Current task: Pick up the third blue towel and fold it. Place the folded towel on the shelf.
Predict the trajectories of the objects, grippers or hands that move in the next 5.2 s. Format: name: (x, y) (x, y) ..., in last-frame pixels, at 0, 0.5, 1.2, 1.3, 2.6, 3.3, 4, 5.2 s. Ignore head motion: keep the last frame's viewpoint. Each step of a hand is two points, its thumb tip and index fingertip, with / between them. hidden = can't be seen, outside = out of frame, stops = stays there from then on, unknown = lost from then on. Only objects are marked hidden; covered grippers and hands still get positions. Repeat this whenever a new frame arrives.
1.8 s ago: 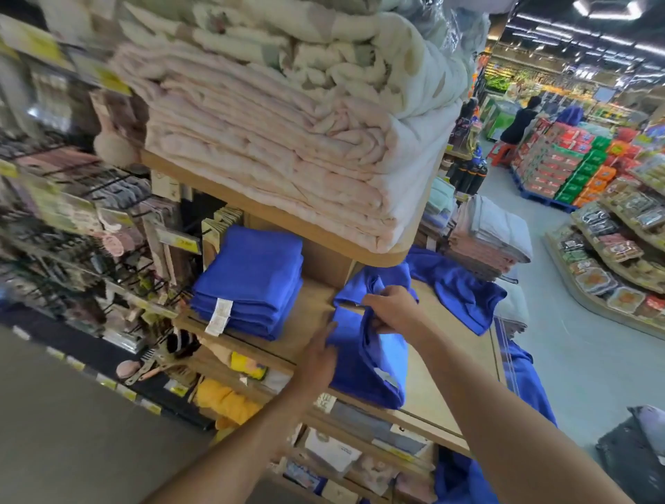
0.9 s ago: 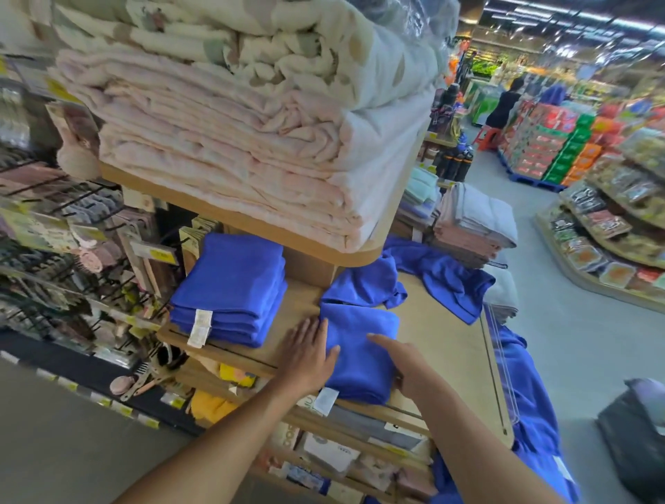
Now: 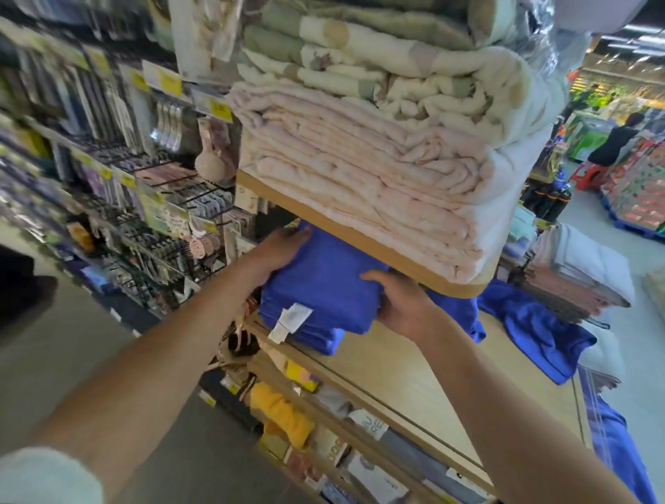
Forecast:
blue towel: (324, 281) (327, 273) (321, 285) (323, 283) (338, 294) stops
blue towel: (514, 317) (514, 317) (514, 317) (514, 317) (533, 354) (479, 368) (493, 346) (496, 372)
left hand: (310, 227)/(314, 233) (306, 264)/(300, 230) (313, 284)/(311, 264) (313, 284)/(313, 263) (489, 381)/(492, 387) (444, 362)/(449, 371) (461, 391)/(486, 401) (479, 313)/(480, 311)
right hand: (356, 279)/(359, 267) (357, 292)/(354, 285) (327, 283)/(341, 267) (326, 281)/(341, 266) (538, 393)/(530, 385) (517, 315)/(518, 325) (484, 456)/(469, 419) (553, 428)/(548, 421)

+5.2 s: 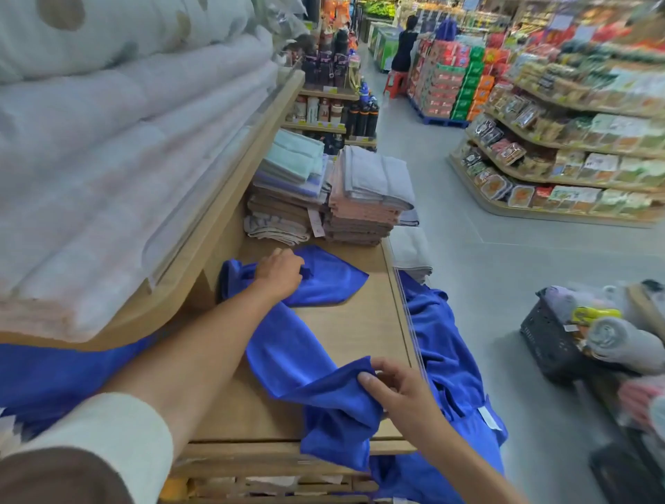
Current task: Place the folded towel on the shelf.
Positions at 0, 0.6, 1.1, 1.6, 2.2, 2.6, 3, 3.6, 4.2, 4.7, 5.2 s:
blue towel: (296, 348) (326, 335) (315, 398) (296, 446) (318, 349) (358, 446) outside (300, 385) (294, 391) (289, 394) (286, 400)
left hand: (295, 272)/(299, 267) (328, 263)/(337, 266) (338, 259)/(351, 269) outside/(361, 30) outside (12, 204)/(23, 236) (54, 401)/(64, 398) (191, 277)/(192, 275) (207, 460)/(191, 456) (178, 502)/(171, 472) outside/(178, 501)
right hand: (361, 374)/(351, 373) (340, 280)/(337, 276) (344, 289)/(352, 291) (463, 381)/(440, 375) (520, 381)/(546, 378) (654, 363)/(620, 323) (479, 448)/(480, 400) (406, 298)/(410, 293) (321, 389)/(337, 355) stops

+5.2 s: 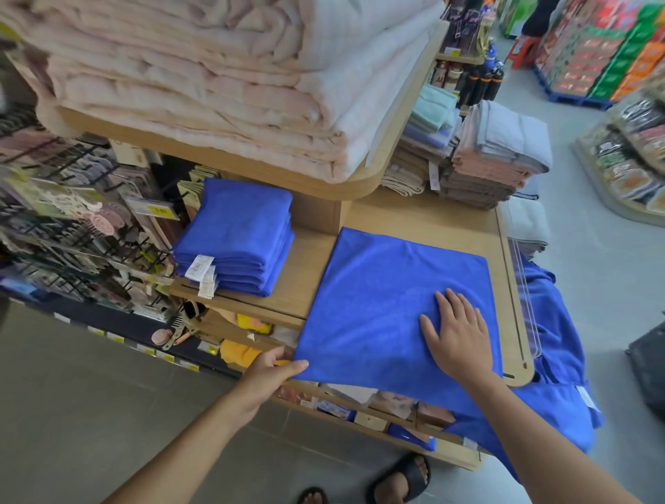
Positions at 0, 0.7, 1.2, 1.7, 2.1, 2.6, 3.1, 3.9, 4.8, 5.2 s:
blue towel: (397, 314) (402, 312) (405, 314) (405, 308) (421, 285) (423, 308) (417, 312) (414, 313) (398, 306) (389, 296)
left hand: (306, 362)/(306, 361) (359, 286)/(348, 258) (359, 236)/(373, 222) (362, 218)/(361, 223) (371, 191)/(371, 195) (361, 252)/(361, 248) (363, 303)/(363, 303) (380, 295)/(375, 267) (413, 364)/(385, 290) (393, 329)/(375, 279)
right hand: (425, 315)/(441, 294) (436, 311)/(455, 288) (489, 265)/(476, 254) (486, 254)/(481, 251) (502, 227)/(498, 226) (530, 311)/(531, 303) (469, 335)/(466, 323) (461, 319)/(491, 300) (461, 282)/(464, 288) (414, 247)/(417, 248)

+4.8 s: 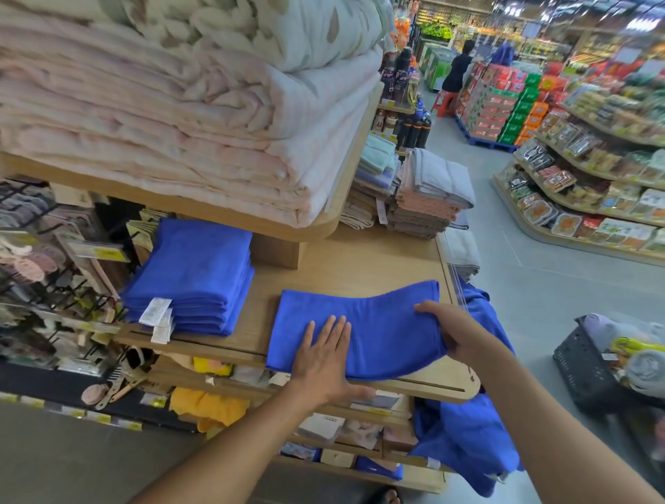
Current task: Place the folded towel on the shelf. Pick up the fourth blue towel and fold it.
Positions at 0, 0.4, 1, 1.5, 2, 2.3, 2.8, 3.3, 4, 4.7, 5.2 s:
blue towel: (359, 335) (351, 326) (318, 339) (323, 334) (325, 325) (264, 283) (205, 257) (192, 253) (203, 272) stops
left hand: (377, 389)/(345, 320) (356, 357)/(336, 310) (279, 317)/(280, 307) (302, 317)/(282, 292) (289, 301)/(297, 304) (230, 261)/(228, 254) (169, 258)/(144, 237) (143, 244)/(126, 220) (209, 257)/(218, 250) (440, 342)/(437, 328) (443, 343)/(440, 326)
right hand: (413, 307)/(415, 313) (370, 278)/(373, 279) (314, 292)/(323, 307) (334, 323)/(348, 324) (337, 313)/(339, 282) (281, 260)/(280, 247) (226, 255)/(232, 245) (212, 245)/(224, 242) (286, 257)/(282, 259) (504, 356)/(499, 346) (508, 370)/(508, 359)

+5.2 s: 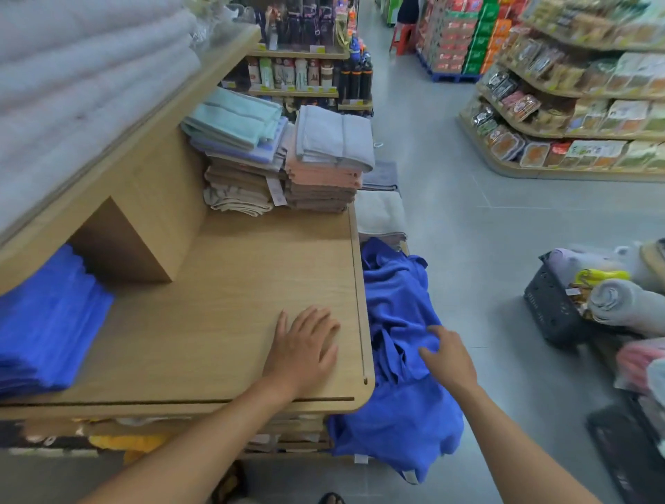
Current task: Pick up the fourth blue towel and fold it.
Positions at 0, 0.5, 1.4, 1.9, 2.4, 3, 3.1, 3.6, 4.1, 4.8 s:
blue towel: (405, 364) (413, 366) (395, 313) (311, 266) (251, 313) (239, 312) (240, 316) (240, 326) (221, 368) (236, 418)
left hand: (335, 344)/(336, 322) (335, 342)/(337, 322) (374, 278)/(369, 279) (246, 222)/(267, 224) (221, 302)/(223, 311) (216, 310)/(193, 318) (229, 345)/(198, 342) (151, 344)/(168, 344) (126, 448)/(144, 428) outside
right hand: (425, 352)/(428, 338) (426, 346)/(434, 337) (393, 245)/(387, 242) (383, 287)/(388, 270) (349, 236)/(342, 225) (265, 331)/(277, 324) (274, 342)/(282, 333) (304, 382)/(299, 388) (251, 435)/(247, 436) (300, 411)/(289, 423)

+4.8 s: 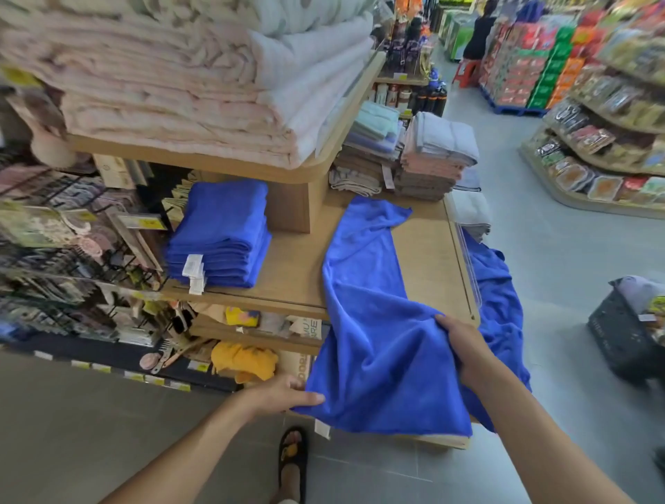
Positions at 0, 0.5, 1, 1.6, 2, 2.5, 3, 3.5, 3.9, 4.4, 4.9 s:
blue towel: (376, 322) (368, 308) (375, 295) (372, 286) (387, 289) (404, 290) (407, 287) (408, 287) (412, 286) (425, 281) (476, 238)
left hand: (327, 392)/(313, 406) (337, 373)/(356, 384) (351, 333)/(352, 348) (347, 239)/(334, 243) (436, 235)/(442, 233) (421, 240)/(439, 217) (443, 243)/(448, 236) (444, 246)/(457, 235) (459, 205)/(456, 208) (472, 95)/(460, 107) (463, 90)/(482, 89)
right hand: (432, 319)/(423, 325) (386, 378)/(394, 363) (393, 355)/(401, 376) (400, 328)/(399, 352) (417, 321)/(406, 334) (429, 320)/(416, 325) (429, 311)/(416, 319) (432, 306)/(416, 306) (450, 313)/(437, 326) (469, 282)/(461, 307) (532, 94)/(500, 100)

